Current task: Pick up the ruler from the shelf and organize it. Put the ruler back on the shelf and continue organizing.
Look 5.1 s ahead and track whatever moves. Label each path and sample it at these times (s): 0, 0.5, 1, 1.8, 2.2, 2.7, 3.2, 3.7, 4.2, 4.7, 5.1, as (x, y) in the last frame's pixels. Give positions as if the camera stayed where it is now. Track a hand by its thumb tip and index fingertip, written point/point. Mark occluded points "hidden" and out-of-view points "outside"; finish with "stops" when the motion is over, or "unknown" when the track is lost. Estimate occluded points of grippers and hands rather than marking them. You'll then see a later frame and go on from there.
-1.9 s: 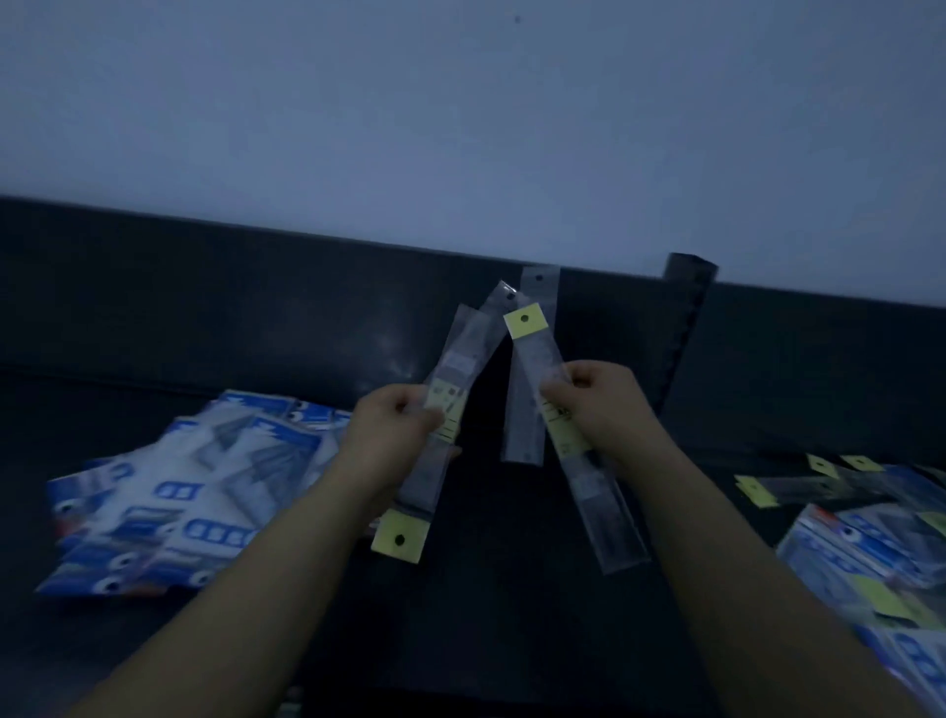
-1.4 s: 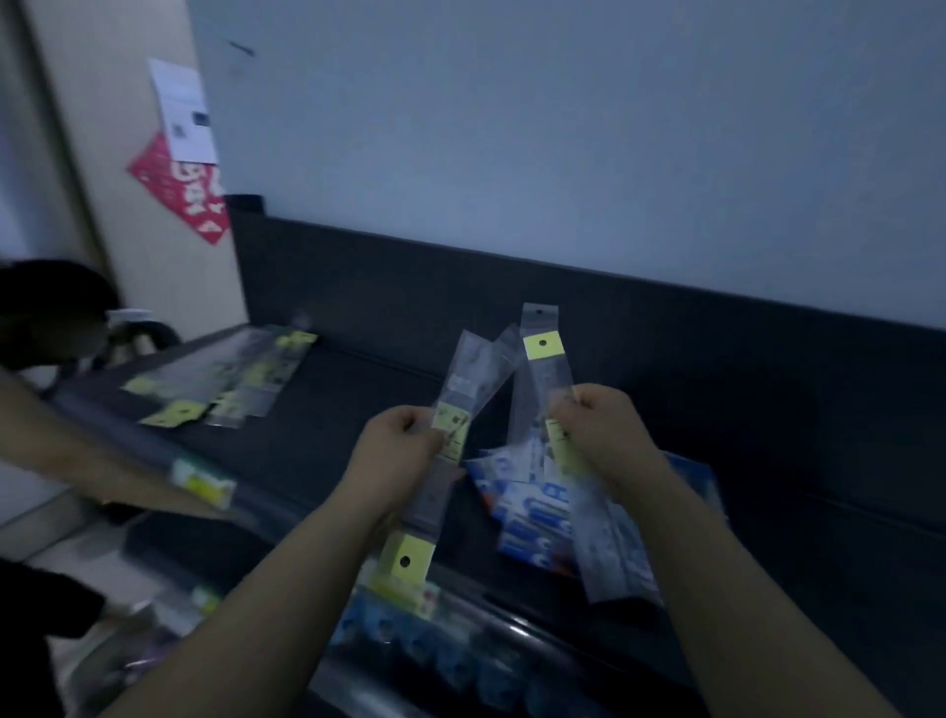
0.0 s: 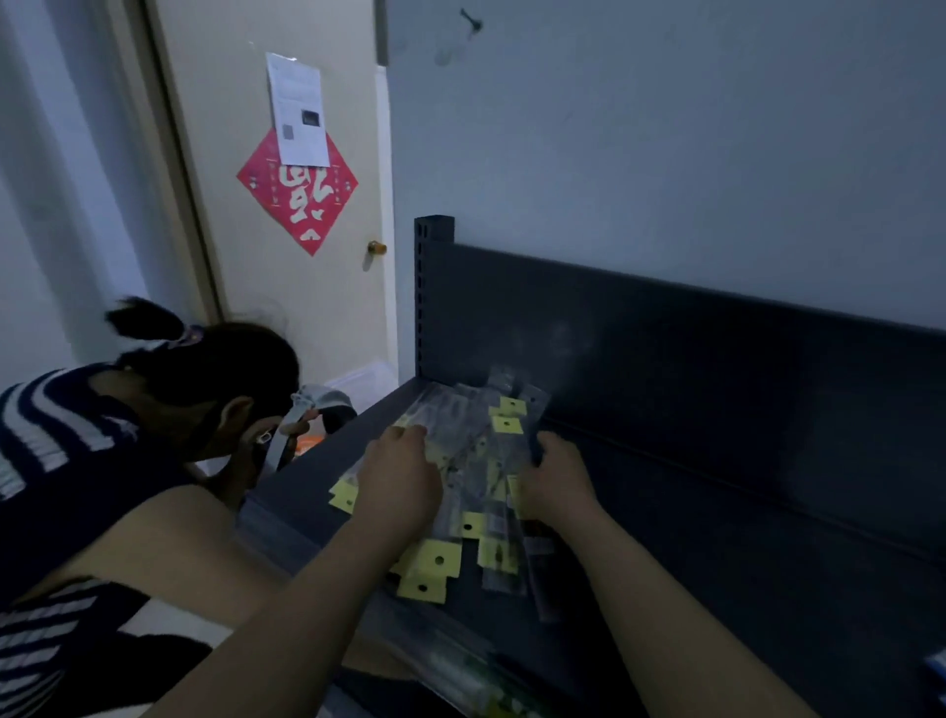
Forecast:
left hand: (423, 461)/(420, 426) (611, 526)/(612, 485) outside outside unknown
right hand: (509, 449)/(518, 452) (669, 558)/(688, 509) outside unknown

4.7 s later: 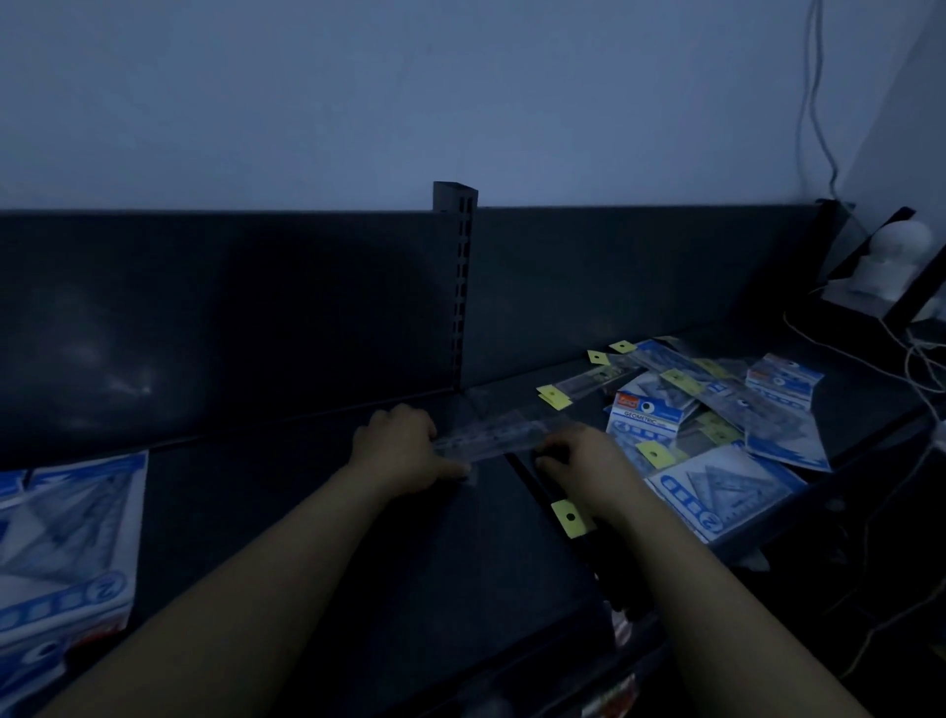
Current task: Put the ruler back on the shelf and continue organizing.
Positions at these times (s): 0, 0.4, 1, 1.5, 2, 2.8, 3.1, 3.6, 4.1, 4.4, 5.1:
short clear sleeved ruler: (492, 440) (426, 414) (367, 402) (307, 406) outside hidden hidden hidden hidden hidden hidden
transparent sleeved ruler: (476, 415) (476, 415) (417, 405) (322, 423) outside hidden hidden hidden hidden hidden hidden
left hand: (472, 464)/(434, 445) (409, 426)/(398, 423) (338, 424)/(328, 410) (270, 437)/(278, 427) outside unknown
right hand: (540, 458)/(533, 451) (504, 436)/(507, 429) (457, 450)/(458, 407) (413, 422)/(400, 406) (89, 492)/(43, 488) unknown

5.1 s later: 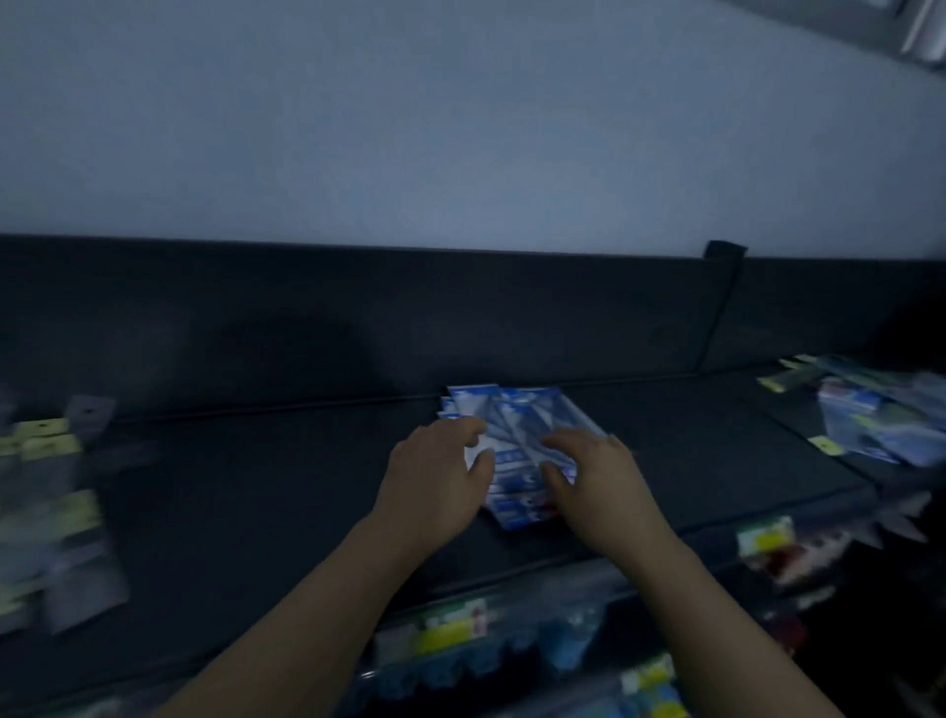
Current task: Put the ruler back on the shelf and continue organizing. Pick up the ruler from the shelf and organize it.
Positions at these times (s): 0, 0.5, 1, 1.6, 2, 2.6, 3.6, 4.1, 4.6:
sleeved rulers with yellow tabs: hidden hidden hidden hidden (859, 415) (810, 414) (807, 407) (810, 407) (796, 406)
pair of yellow-labelled rulers: hidden hidden hidden (890, 380) (890, 380) (890, 380) (899, 391) (865, 381) (894, 380)
small blue set square pack: (854, 419) (854, 419) (854, 419) (854, 419) (854, 419) (810, 407) (806, 413) stops
left hand: (491, 442)/(488, 414) (687, 398)/(678, 378) (770, 400)/(760, 388) (855, 446)/(826, 436) (848, 422)/(813, 418) (796, 398)/(762, 377) (813, 403)/(780, 387) (814, 404)/(783, 396) (813, 411)/(767, 397)
right hand: (544, 458)/(536, 437) (743, 434)/(732, 419) (861, 450)/(852, 450) (899, 445)/(895, 450) (897, 431)/(887, 436) (902, 417)/(890, 410) (869, 402)/(887, 402) (888, 403)/(893, 403) (924, 407)/(934, 409)

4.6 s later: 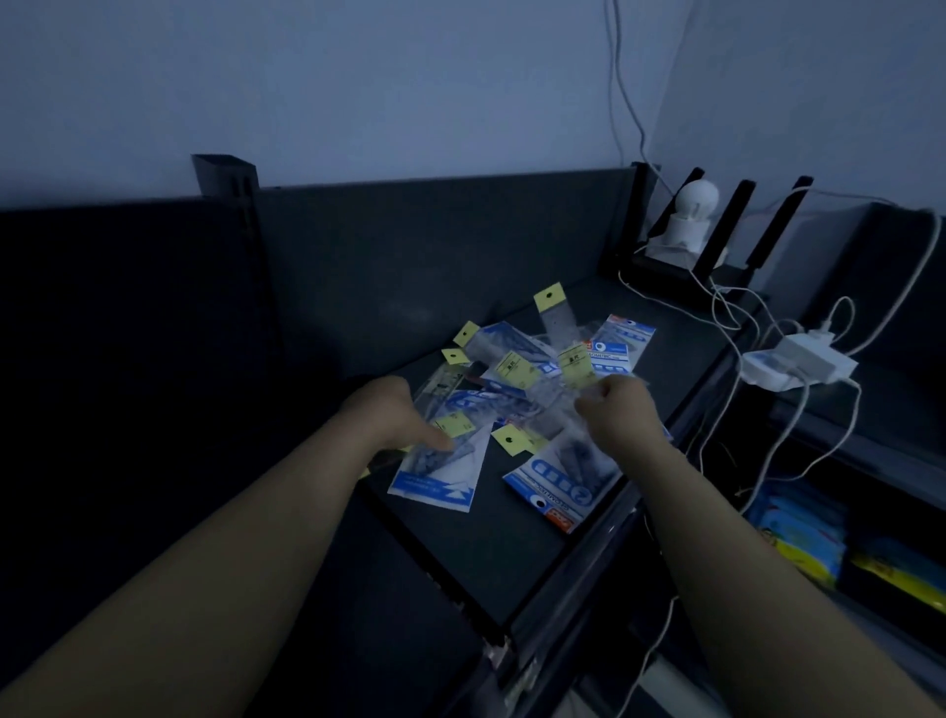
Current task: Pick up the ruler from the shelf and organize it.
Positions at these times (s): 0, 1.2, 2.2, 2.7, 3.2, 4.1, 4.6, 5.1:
sleeved rulers with yellow tabs: (451, 425) (303, 501) hidden hidden hidden hidden hidden hidden
pair of yellow-labelled rulers: (550, 370) (419, 429) hidden hidden hidden hidden hidden hidden
small blue set square pack: (451, 452) (409, 452) stops
left hand: (455, 446)/(408, 422) (280, 519)/(289, 507) unknown
right hand: (590, 399)/(596, 408) (448, 468)/(462, 479) unknown

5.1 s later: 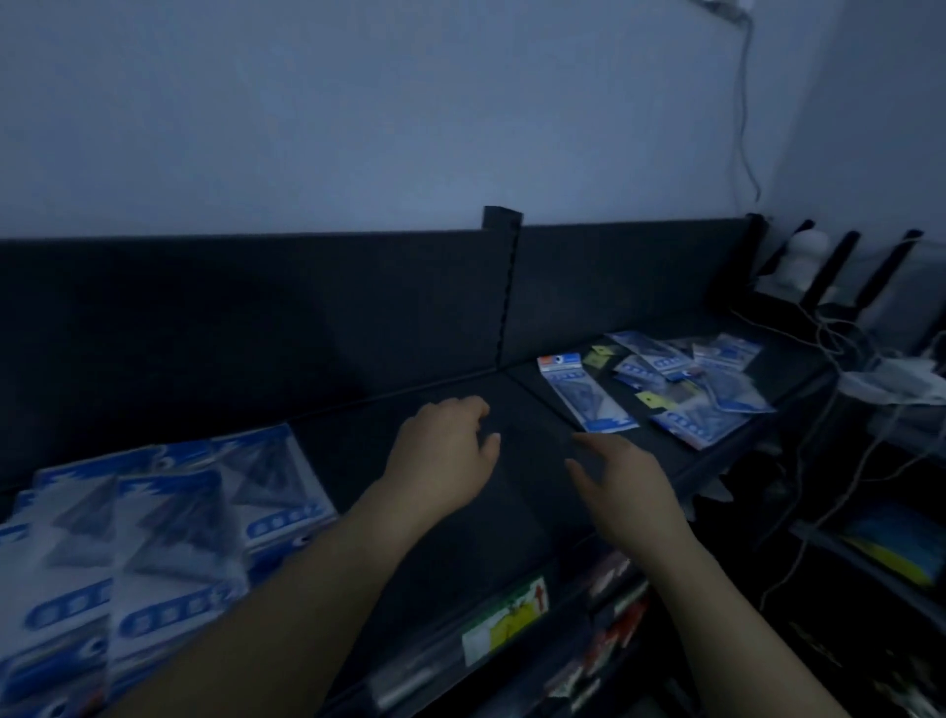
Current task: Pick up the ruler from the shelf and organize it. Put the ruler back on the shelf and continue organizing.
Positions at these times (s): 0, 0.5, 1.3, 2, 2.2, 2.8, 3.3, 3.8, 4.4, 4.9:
small blue set square pack: (582, 394) (582, 394) (577, 388) (629, 386) (618, 386) (629, 382) (591, 384) (582, 393) (579, 404) (585, 405)
large blue set square pack: (701, 420) (701, 420) (644, 411) (654, 427) (658, 434) (639, 438) (618, 451) (619, 451) (626, 458) (617, 461)
small blue set square pack: (732, 388) (732, 388) (732, 388) (691, 390) (676, 404) (655, 412) (612, 412) (606, 424) (606, 440) (598, 426)
small blue set square pack: (653, 354) (653, 354) (653, 354) (653, 354) (653, 354) (653, 354) (649, 359) (648, 361) (629, 436) (600, 424)
left hand: (498, 427)/(489, 404) (600, 399)/(574, 392) (574, 411)/(545, 385) (642, 411)/(615, 401) (630, 406)/(620, 400) (636, 397)/(620, 399) (586, 394)/(578, 388) (578, 402)/(573, 395) (581, 421)/(575, 415) (595, 430)/(599, 419)
right hand: (565, 456)/(572, 429) (690, 422)/(690, 430) (668, 406)/(659, 393) (689, 409)/(665, 401) (691, 418)/(661, 413) (694, 420)/(661, 416) (682, 381)/(670, 361) (680, 382)/(665, 359) (655, 435)/(656, 440) (626, 443)/(621, 418)

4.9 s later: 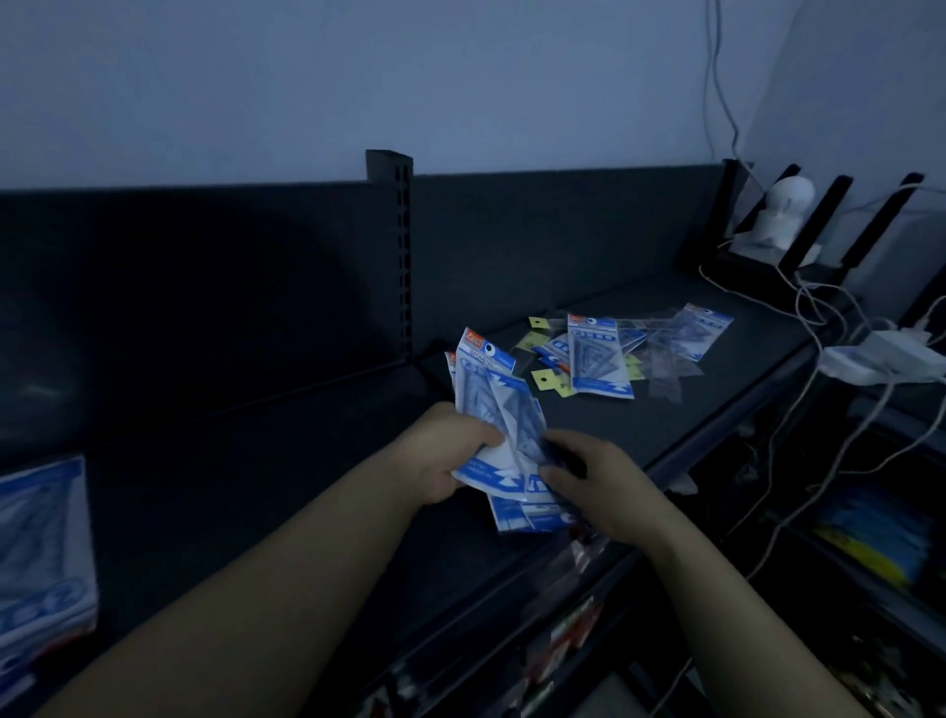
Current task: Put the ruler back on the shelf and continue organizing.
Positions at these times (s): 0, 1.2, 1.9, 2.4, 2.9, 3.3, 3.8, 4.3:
small blue set square pack: (488, 415) outside outside hidden hidden hidden hidden hidden
large blue set square pack: (525, 489) outside outside hidden hidden hidden hidden hidden
small blue set square pack: (500, 444) outside outside hidden hidden hidden hidden hidden
small blue set square pack: (510, 437) outside (6, 558) hidden hidden hidden hidden hidden
sleeved ruler with yellow label: (532, 342) (532, 342) (532, 342) (532, 342) (530, 345) (516, 321) (542, 321) (490, 318)
small blue set square pack: (597, 357) (597, 357) (597, 357) (597, 357) (611, 358) (600, 375) (553, 383) (507, 372)
left hand: (498, 449)/(507, 431) outside (333, 427)/(323, 398) (521, 382)/(504, 371) (531, 361)/(508, 356) (505, 329)/(499, 347) (528, 350)/(536, 356) (474, 345)/(477, 357)
right hand: (539, 464)/(539, 427) (60, 549)/(64, 508) (381, 439)/(389, 397) (602, 384)/(599, 361) (615, 373)/(601, 374) (643, 365)/(643, 366) (596, 382)/(567, 366) (584, 412)/(579, 377)

